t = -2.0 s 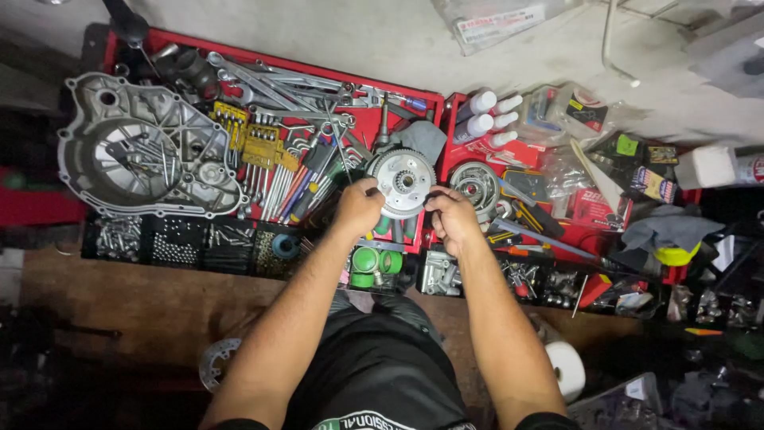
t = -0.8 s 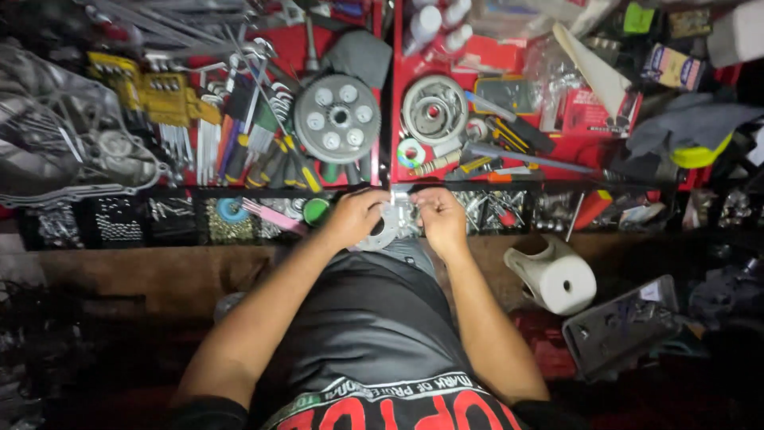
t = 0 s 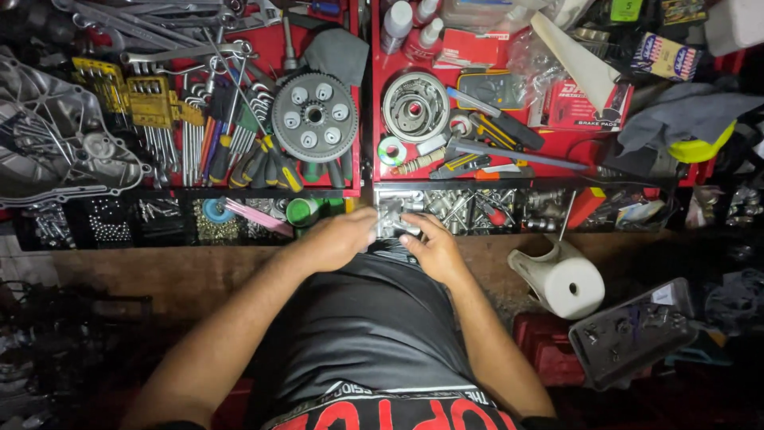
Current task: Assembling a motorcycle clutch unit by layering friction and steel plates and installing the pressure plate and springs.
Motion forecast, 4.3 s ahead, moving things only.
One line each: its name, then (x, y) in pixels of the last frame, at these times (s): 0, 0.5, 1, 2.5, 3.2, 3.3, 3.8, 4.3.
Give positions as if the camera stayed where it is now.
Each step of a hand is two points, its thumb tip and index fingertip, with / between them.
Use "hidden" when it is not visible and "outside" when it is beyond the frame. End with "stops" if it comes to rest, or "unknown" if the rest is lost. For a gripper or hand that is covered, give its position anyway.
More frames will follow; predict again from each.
toothed clutch basket gear: (314, 115) (314, 115) (314, 115) (335, 164) stops
round silver plate with center hole: (388, 223) (420, 213) hidden (424, 208) stops
red rubber damper ring: hidden hidden (384, 194) (370, 192) (348, 190) stops
left hand: (374, 237)/(380, 228) (393, 213)/(396, 200) (303, 185)/(311, 171) (308, 183)/(299, 140) (330, 209)/(308, 140) (328, 205)/(310, 139) (330, 210)/(311, 142) (330, 212)/(308, 145)
right hand: (402, 240)/(403, 217) (448, 215)/(452, 211) (379, 200)/(393, 179) (364, 203)/(372, 180) (349, 198)/(356, 181) (348, 199)/(354, 183) (339, 204)/(350, 183) (349, 196)/(358, 192)

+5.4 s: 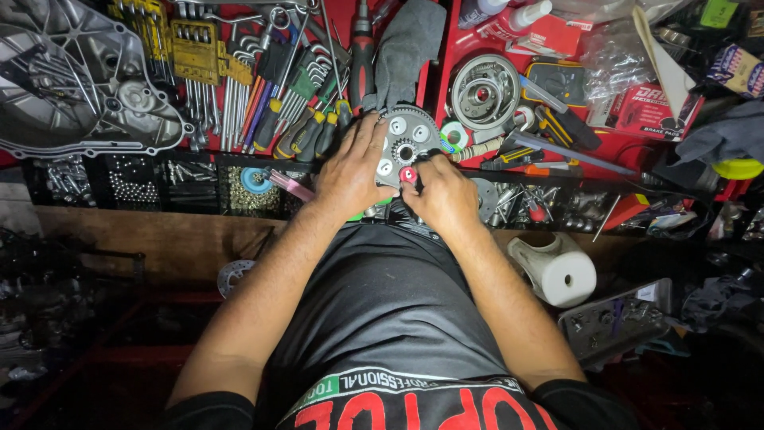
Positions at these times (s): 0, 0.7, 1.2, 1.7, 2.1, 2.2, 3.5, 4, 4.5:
left hand: (390, 191)/(383, 120) (393, 191)/(382, 122) (405, 171)/(371, 103) (405, 179)/(376, 111) (400, 172)/(375, 109) (401, 172)/(375, 107) (407, 172)/(372, 111) (408, 173)/(374, 110) (410, 178)/(373, 112)
right hand: (406, 185)/(417, 169) (410, 185)/(420, 171) (407, 184)/(417, 164) (415, 175)/(436, 160) (411, 165)/(443, 136) (409, 166)/(440, 133) (410, 172)/(434, 135) stops

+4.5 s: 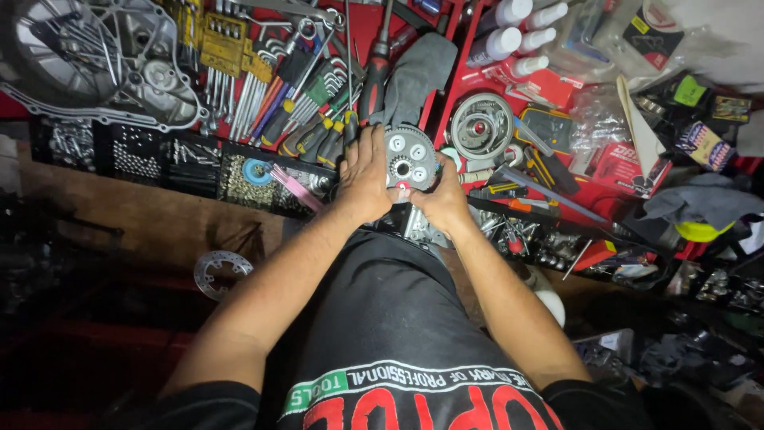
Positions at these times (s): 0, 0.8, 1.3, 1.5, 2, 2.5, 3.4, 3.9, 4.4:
left hand: (404, 193)/(379, 127) (398, 185)/(383, 128) (399, 192)/(380, 126) (394, 198)/(380, 136) (342, 317)/(331, 309) (347, 341)/(339, 334) (343, 320)/(335, 325) (347, 315)/(336, 320) (350, 327)/(343, 328)
right hand: (402, 190)/(432, 155) (402, 185)/(430, 159) (403, 192)/(433, 154) (421, 200)/(453, 165) (448, 304)/(438, 295) (455, 324)/(448, 300) (443, 322)/(442, 304) (445, 320)/(445, 305) (456, 313)/(450, 293)

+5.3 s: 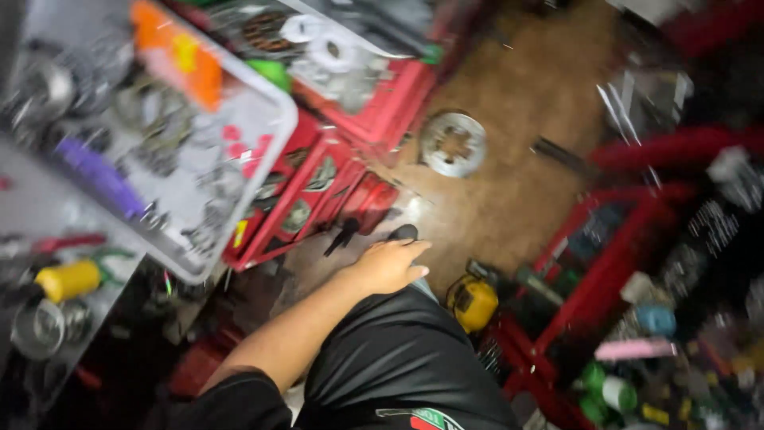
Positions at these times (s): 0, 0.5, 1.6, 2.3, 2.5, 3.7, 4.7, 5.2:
left hand: (425, 270)/(430, 243) (245, 160)/(242, 148) outside outside outside outside outside outside
right hand: (472, 390)/(473, 376) (479, 363)/(485, 355) outside outside outside outside outside outside

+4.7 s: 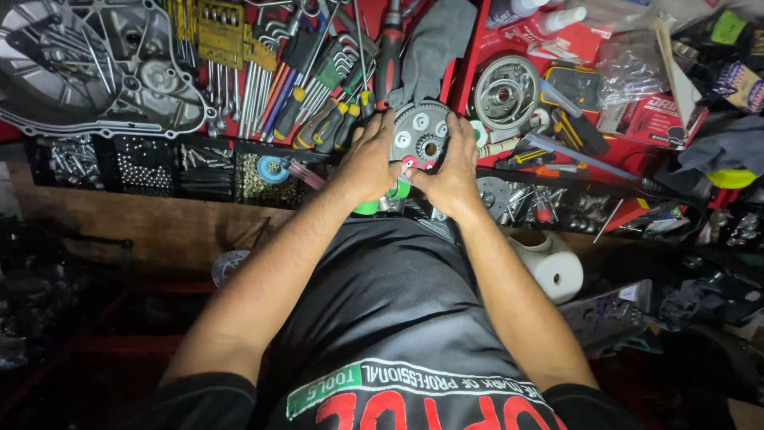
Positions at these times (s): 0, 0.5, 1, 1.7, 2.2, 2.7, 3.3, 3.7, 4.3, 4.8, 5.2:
left hand: (401, 169)/(389, 113) (403, 167)/(391, 113) (410, 155)/(389, 112) (404, 168)/(390, 112) (402, 167)/(390, 112) (404, 158)/(390, 113) (406, 158)/(391, 114) (410, 155)/(391, 112) (409, 163)/(392, 112) stops
right hand: (406, 176)/(452, 116) (405, 173)/(452, 114) (411, 163)/(451, 115) (401, 171)/(451, 114) (402, 169)/(451, 114) (416, 165)/(454, 115) (414, 165)/(453, 117) (413, 162)/(456, 112) (405, 169)/(455, 106) stops

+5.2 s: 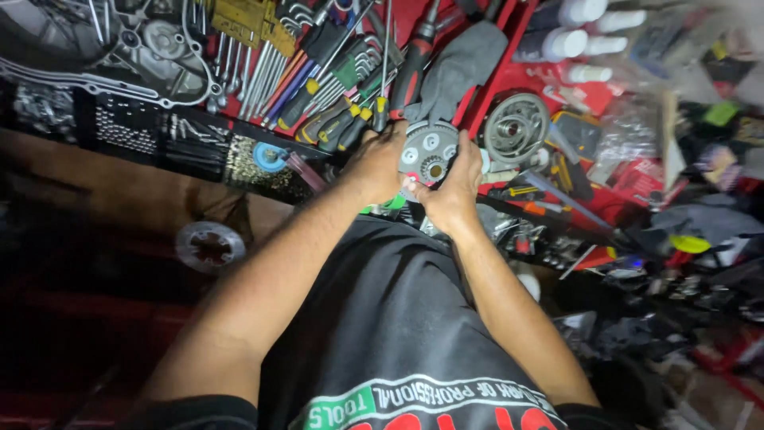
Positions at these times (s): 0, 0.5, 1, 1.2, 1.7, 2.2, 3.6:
toothed clutch basket gear: (431, 160) (411, 177) (423, 185) (432, 189) (432, 185) (438, 183) (441, 176)
red rubber damper ring: hidden (418, 196) (423, 200) (426, 205) (427, 201) (436, 200) (439, 195)
left hand: (404, 181)/(404, 125) (403, 199)/(380, 179) (411, 202)/(401, 193) (411, 206)/(395, 191) (404, 196)/(391, 182) (416, 189)/(407, 184) (423, 190)/(413, 182)
right hand: (404, 185)/(466, 129) (405, 182)/(382, 148) (409, 187)/(398, 150) (422, 183)/(423, 149) (418, 181)/(409, 143) (419, 184)/(409, 154) (420, 175)/(413, 150)

